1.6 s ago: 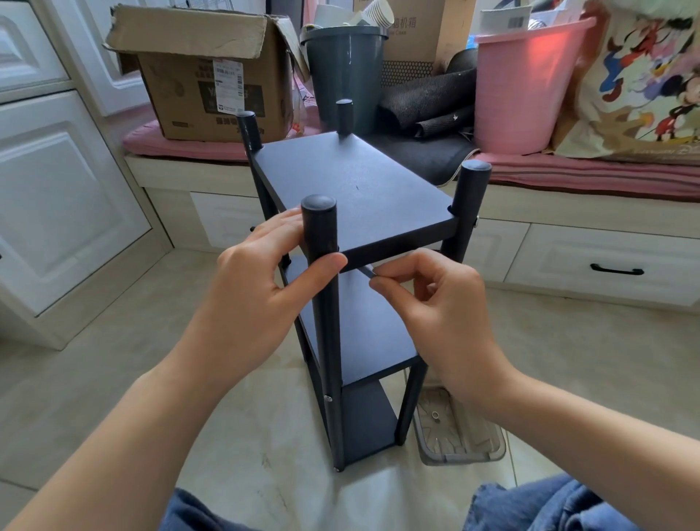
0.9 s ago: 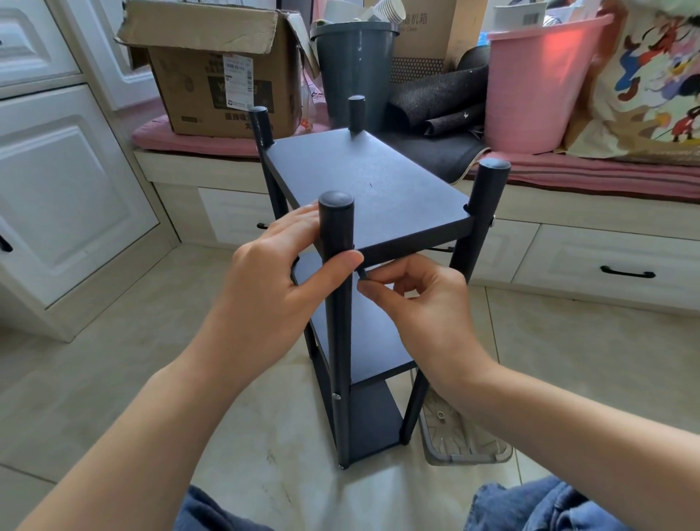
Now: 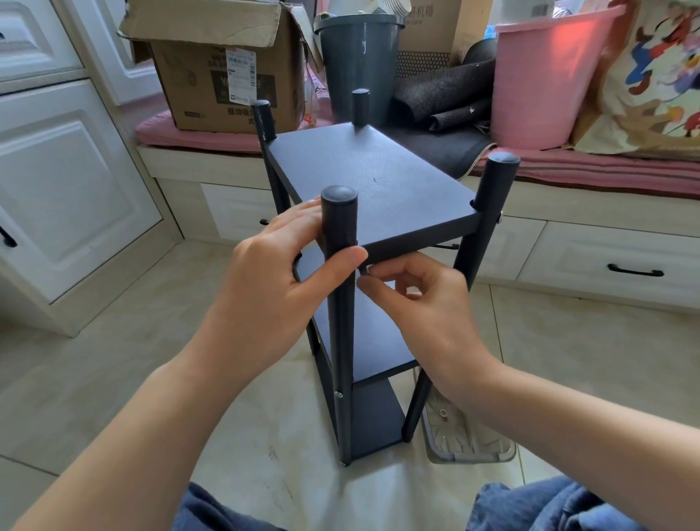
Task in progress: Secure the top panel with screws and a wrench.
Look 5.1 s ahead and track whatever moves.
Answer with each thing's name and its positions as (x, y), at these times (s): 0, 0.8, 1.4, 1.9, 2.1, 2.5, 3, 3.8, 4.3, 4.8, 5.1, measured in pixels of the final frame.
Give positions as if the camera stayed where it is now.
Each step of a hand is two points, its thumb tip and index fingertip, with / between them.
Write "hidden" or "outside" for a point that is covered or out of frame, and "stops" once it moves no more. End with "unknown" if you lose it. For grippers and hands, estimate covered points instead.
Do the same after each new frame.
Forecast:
black three-tier shelf rack: (369, 317) (377, 313) (376, 313) (376, 316) (375, 317) (374, 324) (373, 324) (416, 303) (337, 269) (374, 258) (404, 256)
small flat metal wrench: (363, 270) (380, 267) (366, 269) (365, 272) (366, 274) (358, 274) (400, 249) (473, 207) (486, 171) (546, 179) (521, 177)
left hand: (364, 243)/(357, 205) (367, 245)/(366, 215) (365, 245)/(362, 209) (368, 244)/(364, 208) (364, 249)/(366, 211) (365, 247)/(365, 213) (365, 253)/(368, 215) (415, 238)/(380, 244) (477, 234)/(437, 209) (500, 196)/(472, 164) (368, 163)/(363, 121)
right hand: (358, 274)/(362, 273) (381, 276)/(388, 281) (365, 276)/(370, 276) (364, 276)/(369, 271) (365, 279)/(370, 278) (353, 281)/(361, 277) (344, 266)/(343, 259) (473, 224)/(462, 232) (483, 179)/(484, 185) (539, 188)/(540, 195) (512, 194)/(515, 208)

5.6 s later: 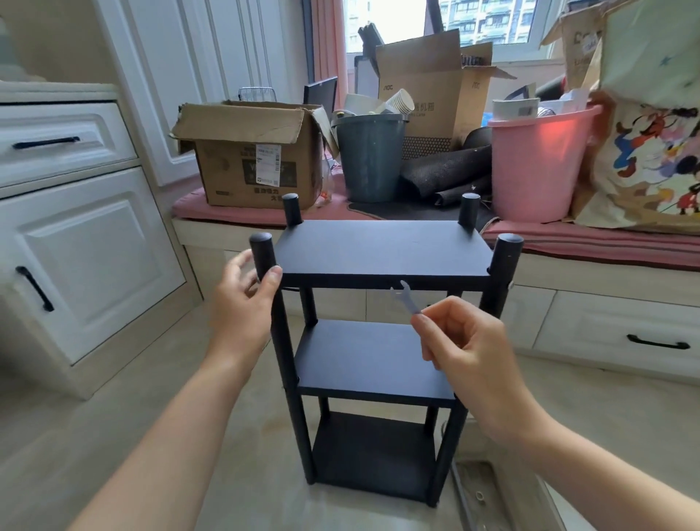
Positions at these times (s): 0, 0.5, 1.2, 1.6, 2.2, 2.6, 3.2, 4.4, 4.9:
black three-tier shelf rack: (372, 350) (345, 371) (334, 401) (338, 403) (339, 415) (343, 411) (347, 411) (337, 414) (358, 409)
small flat metal wrench: (408, 300) (345, 343) (321, 342) (327, 352) (337, 374) (347, 359) (341, 355) hidden (351, 353)
left hand: (276, 268)/(262, 248) (297, 297)/(288, 279) (271, 329)/(298, 332) (278, 343)/(309, 343) (295, 354)/(289, 297) (298, 361)/(284, 287) stops
right hand: (414, 317)/(418, 335) (362, 348)/(341, 354) (339, 344)/(325, 365) (348, 351)/(333, 371) (346, 380)/(336, 399) (356, 368)/(346, 395) (345, 359)/(338, 376) (317, 360)/(304, 383) (358, 362)/(346, 372)

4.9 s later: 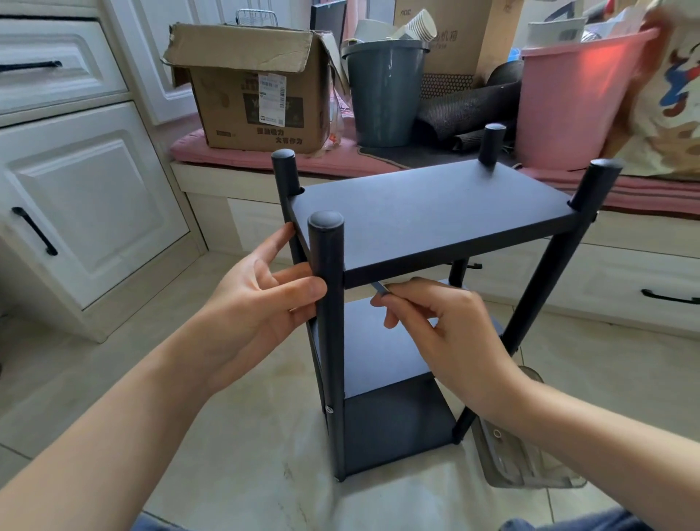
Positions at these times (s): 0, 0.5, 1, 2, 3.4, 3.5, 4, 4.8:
black three-tier shelf rack: (388, 345) (389, 347) (385, 349) (366, 354) (382, 347) stops
small flat metal wrench: (381, 289) (378, 289) (372, 289) hidden (373, 288) (371, 288) (363, 289) hidden
right hand: (388, 298)/(374, 308) (383, 297)/(380, 314) (373, 294)/(373, 313) (338, 288)/(324, 307) (376, 294)/(361, 305) (371, 296)/(357, 308) (365, 297)/(349, 308) (360, 294)/(345, 307)

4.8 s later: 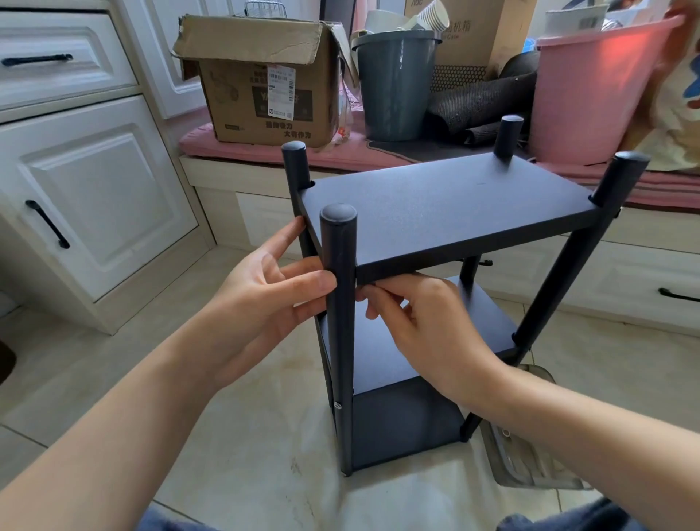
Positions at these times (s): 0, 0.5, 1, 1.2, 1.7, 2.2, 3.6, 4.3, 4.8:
black three-tier shelf rack: (388, 348) (382, 351) (390, 346) (388, 346) (381, 355) (378, 357) (360, 289) (431, 312) (431, 312)
small flat metal wrench: hidden hidden (380, 286) (378, 286) hidden hidden (517, 205) (457, 279) (394, 283)
left hand: (334, 285)/(319, 213) (333, 285)/(321, 213) (330, 286)/(317, 214) (330, 286)/(317, 214) (333, 283)/(316, 212) (329, 280)/(317, 213) (422, 230)/(427, 239) (420, 284)/(422, 287) (341, 230)/(331, 237)
right hand: (370, 290)/(354, 303) (355, 283)/(347, 311) (380, 293)/(379, 320) (381, 291)/(387, 320) (355, 284)/(360, 319) (353, 294)/(361, 324) (504, 226)/(490, 250) (461, 302)/(450, 321) (405, 308)/(400, 333)

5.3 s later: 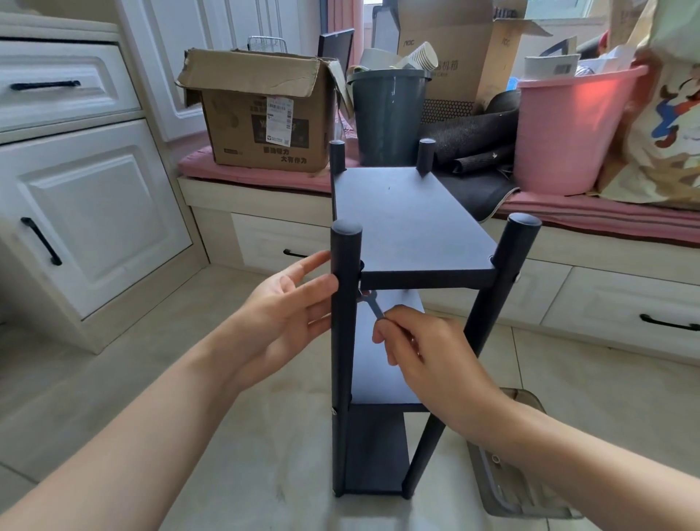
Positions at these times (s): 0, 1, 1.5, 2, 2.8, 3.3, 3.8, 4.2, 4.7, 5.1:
black three-tier shelf rack: (377, 350) (446, 347) (458, 359) (457, 361) (455, 362) (448, 367) (453, 366) (450, 366) (447, 376) (444, 378)
small flat metal wrench: (374, 305) hidden hidden hidden hidden hidden (459, 315) stops
left hand: (347, 280)/(343, 256) (454, 306)/(446, 261) (452, 303)/(447, 266) (450, 306)/(446, 266) (442, 307)/(441, 268) (435, 313)/(439, 282) (433, 312)/(439, 276) (434, 309)/(436, 272) (437, 309)/(438, 278) (432, 311)/(436, 282)
right hand: (385, 322)/(375, 346) (458, 310)/(450, 339) (457, 304)/(466, 349) (461, 307)/(461, 338) (459, 310)/(451, 335) (434, 308)/(441, 348) (462, 315)/(449, 338) (455, 320)/(444, 342) (432, 320)/(420, 343) (425, 319)/(412, 345)

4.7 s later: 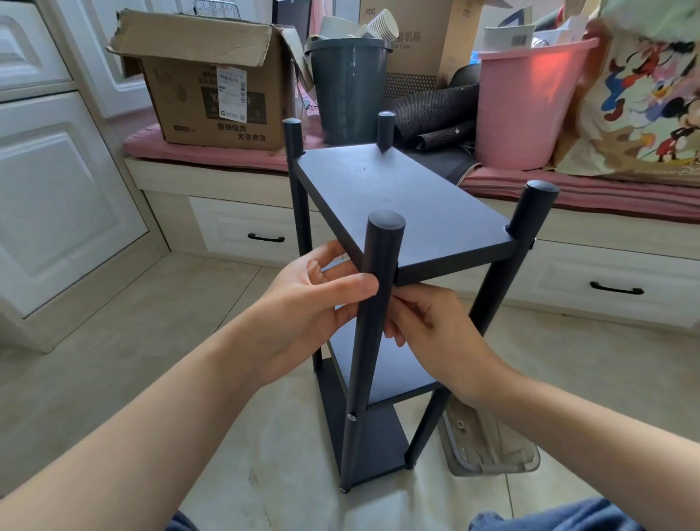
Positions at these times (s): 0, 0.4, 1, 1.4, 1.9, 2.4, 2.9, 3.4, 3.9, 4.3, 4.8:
left hand: (380, 282)/(385, 251) (374, 284)/(383, 255) (372, 288)/(380, 247) (372, 286)/(382, 250) (372, 287)/(380, 252) (375, 287)/(381, 256) (372, 287)/(384, 254) (376, 292)/(381, 247) (373, 292)/(379, 250) (372, 288)/(378, 250) (373, 288)/(370, 244)
right hand: (382, 294)/(368, 318) (376, 293)/(363, 321) (417, 292)/(404, 313) (415, 289)/(399, 306) (383, 293)/(378, 326) (377, 289)/(369, 321) (400, 297)/(389, 320) (417, 298)/(418, 327) (421, 296)/(417, 322) (416, 295)/(404, 317) (386, 297)/(376, 330)

